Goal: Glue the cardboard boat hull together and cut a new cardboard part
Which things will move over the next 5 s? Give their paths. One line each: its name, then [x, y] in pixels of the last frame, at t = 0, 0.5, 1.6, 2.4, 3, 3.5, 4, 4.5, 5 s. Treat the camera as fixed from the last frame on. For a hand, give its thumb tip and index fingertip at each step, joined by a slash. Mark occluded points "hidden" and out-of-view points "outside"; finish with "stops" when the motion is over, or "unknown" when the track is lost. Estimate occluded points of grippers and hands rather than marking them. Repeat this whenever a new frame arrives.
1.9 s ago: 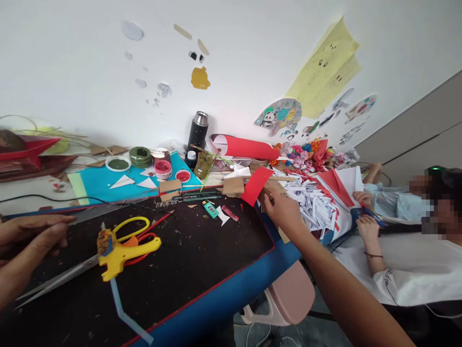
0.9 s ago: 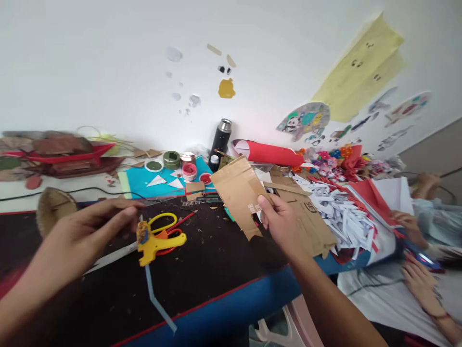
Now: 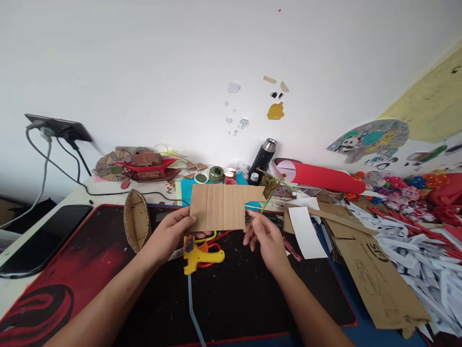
notched brown cardboard piece: [220, 207] [219, 213] [218, 217] [214, 222] [211, 229] stops
left hand: [203, 219]/[206, 214] [199, 210]/[201, 213] [208, 218]/[208, 217] [208, 224]/[209, 221] [208, 221]/[208, 217] [210, 220]/[211, 216] [205, 219]/[207, 214] [207, 216]/[207, 213] [211, 234]/[213, 220]
right hand: [252, 217]/[243, 214] [238, 205]/[235, 221] [236, 208]/[232, 222] [228, 218]/[222, 222] [219, 228]/[217, 222] [223, 226]/[218, 224] [225, 222]/[222, 230] [222, 224]/[220, 228] [223, 227]/[220, 233]

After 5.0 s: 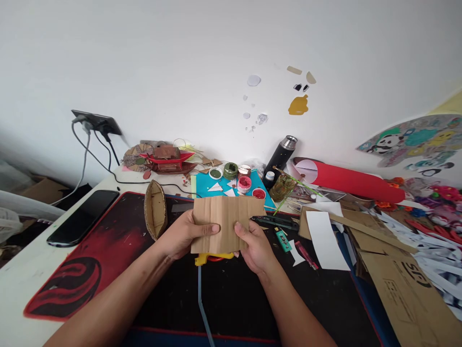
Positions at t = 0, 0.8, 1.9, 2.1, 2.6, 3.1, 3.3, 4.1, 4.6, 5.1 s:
notched brown cardboard piece: [222, 224] [224, 213] [226, 222] [225, 222] [220, 215] [222, 223] [225, 228] [237, 228] [238, 223] [232, 226]
left hand: [223, 229]/[225, 216] [218, 211]/[215, 206] [218, 218]/[213, 210] [218, 216]/[213, 208] [213, 209]/[207, 202] [211, 216]/[205, 218] [217, 222]/[218, 223] [239, 207]/[236, 220] [239, 206]/[234, 219] [239, 203]/[234, 211]
right hand: [235, 223]/[232, 229] [238, 216]/[234, 226] [245, 213]/[235, 214] [242, 213]/[234, 217] [238, 217]/[235, 229] [240, 216]/[237, 227] [242, 215]/[239, 225] [261, 209]/[251, 220] [263, 209]/[244, 207] [254, 209]/[237, 211]

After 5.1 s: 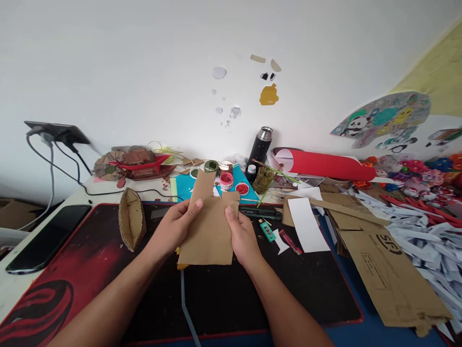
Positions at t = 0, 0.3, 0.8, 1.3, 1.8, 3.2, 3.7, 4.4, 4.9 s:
notched brown cardboard piece: [208, 225] [208, 232] [212, 233] [210, 231] [218, 219] [218, 209] [214, 207] [213, 209] [208, 209]
left hand: [210, 201]/[211, 209] [210, 208]/[210, 215] [213, 208]/[214, 215] [209, 205]/[215, 214] [209, 209]/[203, 222] [208, 215]/[204, 217] [200, 209]/[198, 213] [189, 203]/[191, 207] [183, 198]/[192, 202]
right hand: [228, 205]/[215, 209] [232, 204]/[216, 210] [235, 204]/[220, 208] [232, 205]/[219, 207] [243, 199]/[232, 201] [241, 198]/[236, 215] [235, 202]/[230, 220] [234, 204]/[226, 215] [225, 208]/[219, 218]

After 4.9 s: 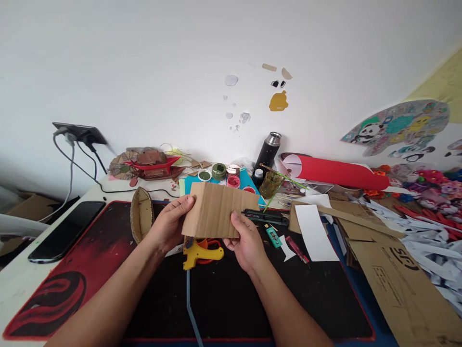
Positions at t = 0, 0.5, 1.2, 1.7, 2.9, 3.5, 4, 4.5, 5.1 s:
notched brown cardboard piece: [216, 211] [220, 212] [194, 222] [219, 228] [222, 226] [222, 235] [212, 223] [193, 243] [209, 245]
left hand: [193, 199]/[201, 203] [199, 206]/[196, 194] [184, 194]/[183, 182] [204, 201]/[207, 206] [211, 206]/[216, 215] [215, 231]/[219, 226] [206, 212]/[209, 215] [193, 227]/[191, 237] [202, 220]/[211, 226]
right hand: [233, 211]/[226, 221] [216, 226]/[213, 225] [222, 216]/[214, 219] [238, 208]/[226, 218] [242, 206]/[227, 211] [250, 203]/[240, 206] [241, 205]/[232, 213] [227, 212]/[219, 221] [237, 208]/[222, 213]

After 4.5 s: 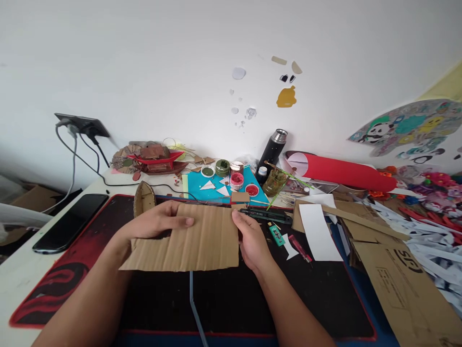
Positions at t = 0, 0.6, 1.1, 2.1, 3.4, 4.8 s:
notched brown cardboard piece: [197, 239] [213, 242] [208, 237] [210, 233] [206, 235] [225, 219]
left hand: [198, 223]/[195, 233] [207, 216]/[215, 222] [205, 210]/[195, 226] [207, 211]/[208, 215] [204, 212]/[204, 222] [195, 221]/[203, 227]
right hand: [232, 209]/[222, 218] [242, 205]/[226, 210] [236, 211]/[226, 215] [239, 209]/[229, 213] [237, 210]/[226, 213] [221, 225]/[216, 216]

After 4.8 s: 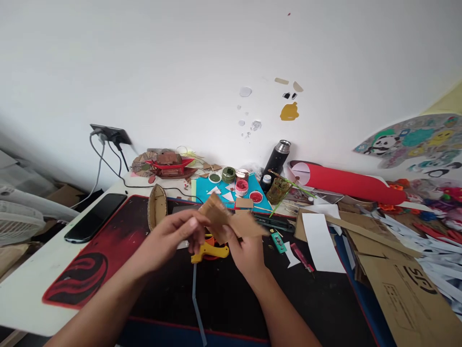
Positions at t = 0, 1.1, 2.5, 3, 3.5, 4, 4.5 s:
notched brown cardboard piece: [227, 221] [226, 214] [299, 239] [289, 239] [295, 238] [299, 237] [286, 241]
cardboard boat hull: [157, 207] [153, 211] [268, 252] [273, 253] [278, 265] [280, 268] [280, 268]
left hand: [201, 218]/[208, 226] [157, 201]/[156, 198] [269, 227]/[265, 223] [267, 230]/[263, 224] [271, 227]/[264, 227] [263, 220]/[256, 200] [276, 238]/[269, 233]
right hand: [224, 227]/[220, 219] [228, 217]/[231, 233] [299, 247]/[290, 247] [288, 247]/[283, 239] [292, 244]/[283, 245] [301, 245]/[291, 251] [283, 246]/[275, 246]

